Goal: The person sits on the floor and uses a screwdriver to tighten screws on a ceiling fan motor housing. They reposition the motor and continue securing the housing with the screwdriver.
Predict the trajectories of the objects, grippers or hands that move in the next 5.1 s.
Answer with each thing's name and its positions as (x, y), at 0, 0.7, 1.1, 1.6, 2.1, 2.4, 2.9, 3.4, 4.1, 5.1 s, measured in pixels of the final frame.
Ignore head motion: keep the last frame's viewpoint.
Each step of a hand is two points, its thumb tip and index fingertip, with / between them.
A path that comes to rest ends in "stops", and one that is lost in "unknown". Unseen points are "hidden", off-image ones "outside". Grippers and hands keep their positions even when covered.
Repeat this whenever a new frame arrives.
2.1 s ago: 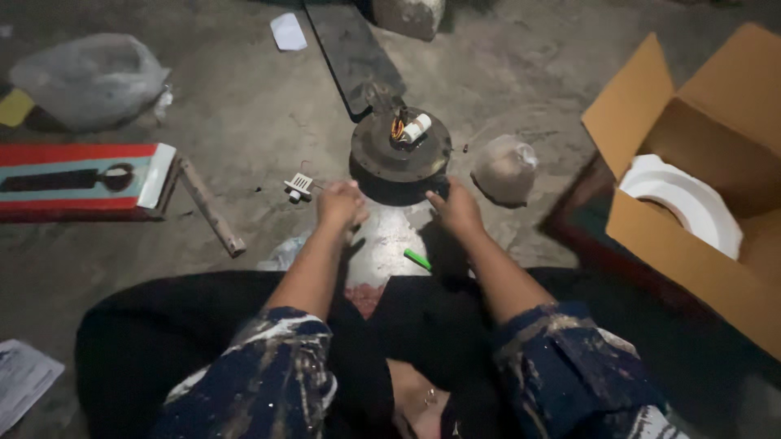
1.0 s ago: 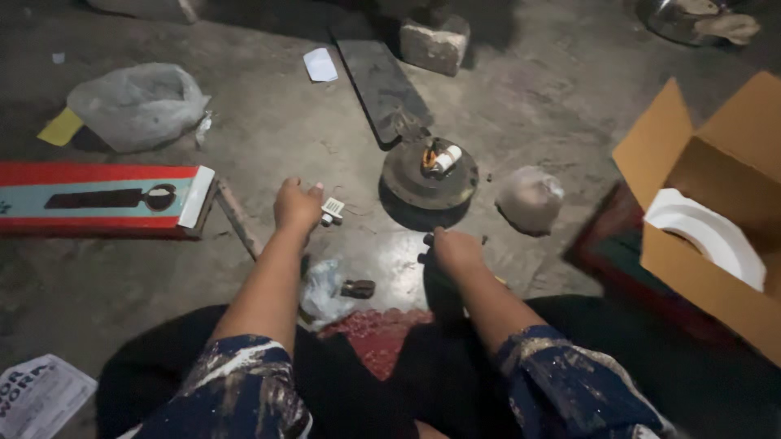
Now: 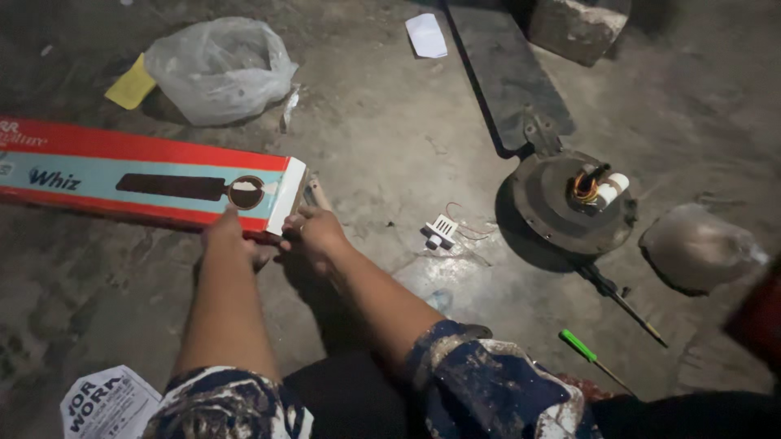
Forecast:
dark fan blade: hidden hidden hidden (293, 204) (343, 205) (354, 211) (373, 222) (413, 218) (388, 211) (377, 218)
long red and teal blade box: (146, 180) (127, 183) (125, 179) (128, 183) (171, 189) (186, 193) (210, 193) (238, 191) (191, 196) (196, 203)
left hand: (233, 204)/(234, 211) (270, 201)/(253, 200) (282, 193)/(259, 192) (258, 185)/(261, 184) (320, 198)/(320, 194) (355, 238)/(359, 181) (330, 253)/(343, 186) (368, 214)/(385, 194) (267, 204)/(270, 185) (396, 174)/(372, 132)
right hand: (291, 217)/(291, 210) (273, 208)/(264, 200) (274, 233)/(263, 201) (299, 212)/(298, 200) (339, 205)/(337, 209) (344, 203)/(350, 210) (417, 225)/(417, 218) (430, 223)/(430, 220) (510, 224)/(505, 221) (521, 216)/(521, 223)

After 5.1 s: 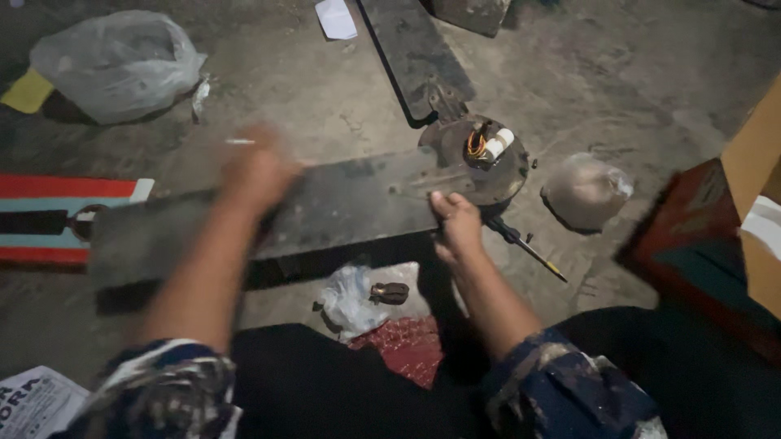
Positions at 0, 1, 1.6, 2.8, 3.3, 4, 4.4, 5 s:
ceiling fan motor with one attached blade: (478, 156) (460, 151) (465, 152) (458, 158) (459, 195) (454, 200) stops
dark fan blade: (293, 213) (205, 278) (209, 274) (212, 279) (183, 312) (152, 315) (130, 311) (140, 310)
left hand: (305, 167)/(275, 126) (380, 248)/(375, 168) (377, 246)/(374, 168) (378, 245)/(371, 166) (367, 274)/(362, 186) (353, 277)/(359, 190) (348, 282)/(358, 195) (345, 286)/(357, 198)
right hand: (434, 193)/(435, 199) (476, 198)/(467, 189) (463, 202)/(466, 200) (495, 176)/(498, 165) (495, 213)/(494, 202) (489, 219)/(485, 232) (460, 224)/(452, 210) (417, 237)/(419, 231)

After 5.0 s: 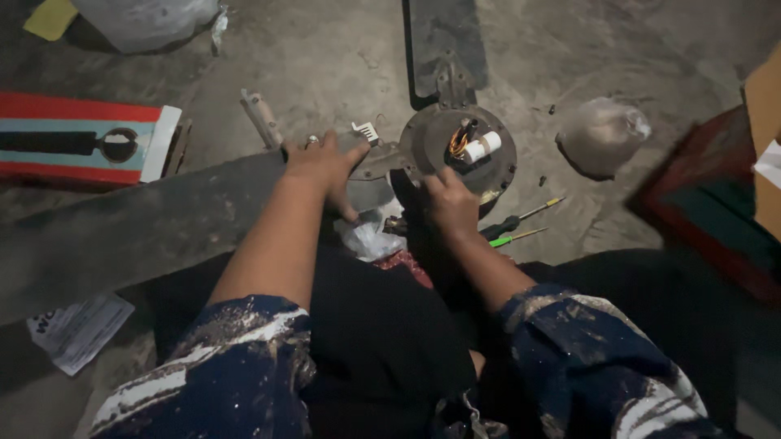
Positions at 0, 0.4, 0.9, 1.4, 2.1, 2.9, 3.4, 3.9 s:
dark fan blade: (165, 228) (169, 227) (177, 216) (172, 222) (174, 228) (195, 239) (201, 240) (201, 237)
small dark screw: (542, 180) (542, 180) (527, 182) (516, 183) hidden hidden hidden hidden
left hand: (350, 227)/(368, 145) (347, 225)/(365, 144) (350, 229)/(369, 147) (345, 234)/(360, 150) (359, 249)/(376, 167) (364, 252)/(370, 169) (365, 252)/(371, 167) (358, 248)/(365, 162)
right hand: (422, 188)/(424, 183) (417, 185)/(417, 183) (539, 141)/(546, 142) (513, 183)/(521, 175) (542, 180)/(538, 177) (504, 110)/(509, 98) (426, 169)/(422, 155) (565, 155)/(557, 152)

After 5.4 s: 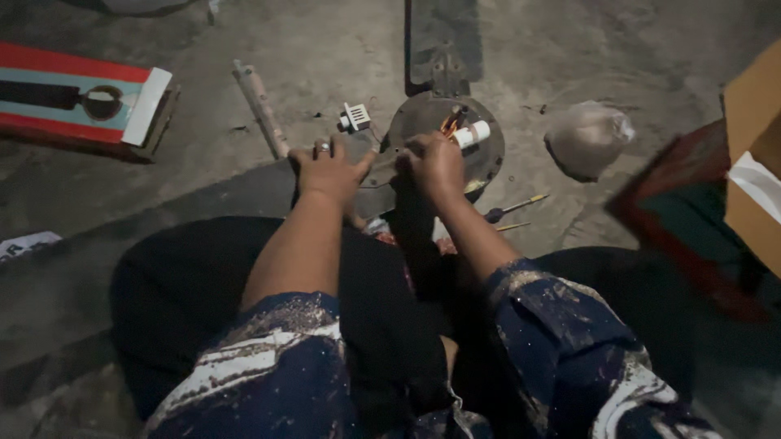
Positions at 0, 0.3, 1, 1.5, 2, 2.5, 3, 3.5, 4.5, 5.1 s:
right hand: (405, 151)/(409, 142) (406, 152)/(405, 146) (422, 165)/(430, 153) (430, 164)/(430, 153) (418, 156)/(426, 140) (412, 145)/(414, 140) (411, 147)/(409, 143) (413, 142)/(416, 140) (404, 146)/(401, 142) (403, 147)/(406, 146)

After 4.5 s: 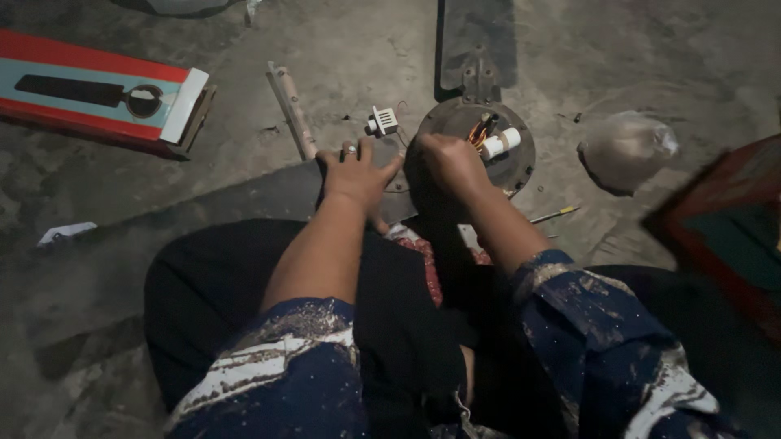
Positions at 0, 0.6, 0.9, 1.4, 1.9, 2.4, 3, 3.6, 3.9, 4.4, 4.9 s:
black-handled screwdriver: (543, 218) (543, 218) (543, 218) (543, 218) (543, 218) (543, 218) (543, 218) (543, 227) (556, 199) (530, 154) (512, 152)
right hand: (427, 150)/(424, 146) (426, 151)/(428, 150) (421, 155)/(428, 150) (434, 152)/(430, 150) (433, 154)/(428, 148) (428, 156)/(424, 153) (439, 161)/(446, 151) (485, 228)/(477, 222) (550, 193)/(543, 177) (529, 124)/(540, 105) (503, 122)/(522, 107)

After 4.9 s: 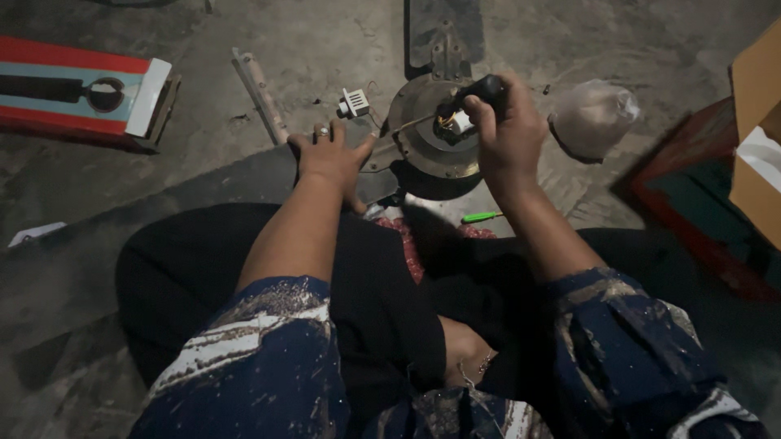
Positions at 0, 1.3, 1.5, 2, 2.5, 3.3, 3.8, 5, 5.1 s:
black-handled screwdriver: (454, 105) (404, 99) (405, 103) (408, 98) (410, 108) (400, 115) stops
left hand: (360, 218)/(373, 135) (361, 217)/(372, 135) (360, 217)/(372, 136) (359, 217)/(371, 136) (358, 222)/(370, 143) (351, 210)/(369, 132) (355, 198)/(368, 130) stops
right hand: (473, 97)/(490, 81) (412, 82)/(418, 40) (408, 84)/(422, 41) (417, 76)/(415, 42) (425, 95)/(414, 58) (407, 98)/(411, 59) (401, 85)/(386, 52) (392, 82)/(384, 33) (394, 86)/(377, 37)

